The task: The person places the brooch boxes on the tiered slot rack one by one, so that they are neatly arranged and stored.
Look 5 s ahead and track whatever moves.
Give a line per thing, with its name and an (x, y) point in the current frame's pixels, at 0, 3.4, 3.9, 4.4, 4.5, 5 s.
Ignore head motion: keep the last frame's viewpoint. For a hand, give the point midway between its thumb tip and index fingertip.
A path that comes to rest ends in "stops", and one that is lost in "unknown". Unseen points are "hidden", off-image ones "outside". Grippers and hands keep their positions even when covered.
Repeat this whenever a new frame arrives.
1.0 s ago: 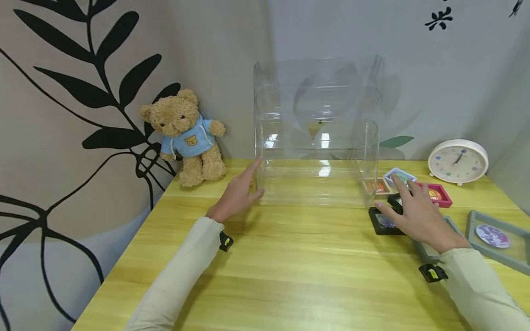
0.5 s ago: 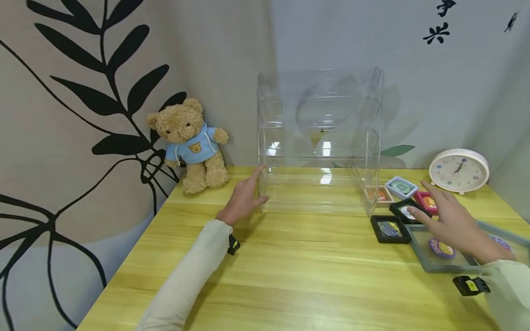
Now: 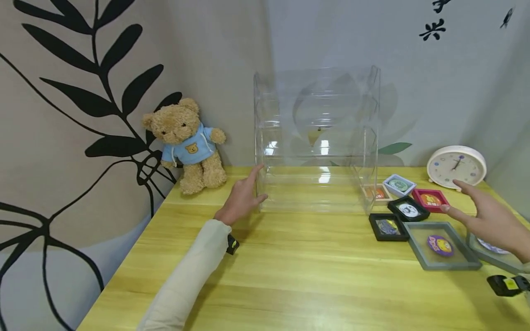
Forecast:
gray frame box with purple and white badge: (494, 249) hidden hidden (446, 143) (438, 136) (392, 94)

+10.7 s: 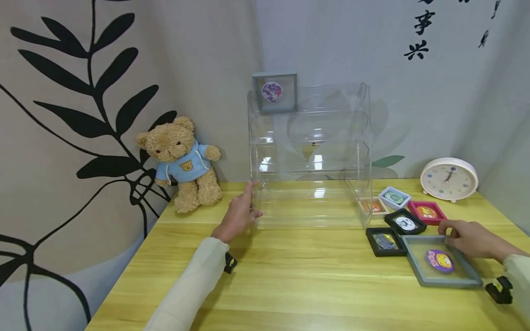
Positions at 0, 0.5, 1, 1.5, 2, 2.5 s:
gray frame box with purple and yellow badge: (430, 252) (434, 249) (425, 225) (398, 190) (373, 135) (359, 95)

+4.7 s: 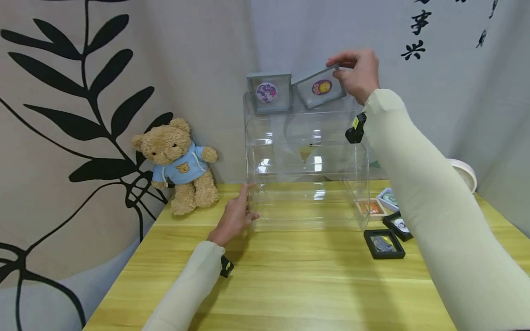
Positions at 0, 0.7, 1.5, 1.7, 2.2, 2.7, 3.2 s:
right hand: (326, 70) (335, 74) (340, 110) (348, 147) (333, 145) (284, 98) (290, 103)

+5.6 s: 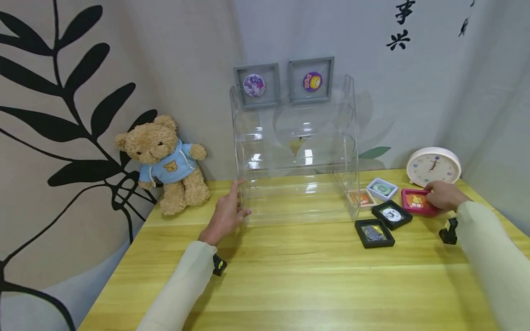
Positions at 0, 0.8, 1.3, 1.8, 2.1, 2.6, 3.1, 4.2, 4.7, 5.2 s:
pink brooch box with orange badge: hidden hidden (388, 189) (374, 166) (359, 142) (328, 101) (307, 109) (280, 124) (264, 125) (258, 125)

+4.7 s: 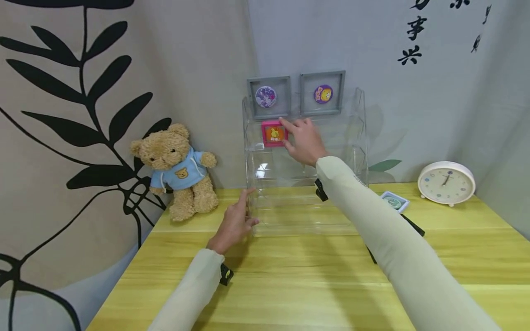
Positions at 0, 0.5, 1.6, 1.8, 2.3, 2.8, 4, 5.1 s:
black brooch box with white badge: (416, 228) (416, 228) (416, 228) (416, 228) (416, 228) (405, 229) (384, 188) (317, 124)
right hand: (275, 130) (276, 134) (381, 201) (391, 213) (396, 218) (401, 219) (396, 176) (318, 115)

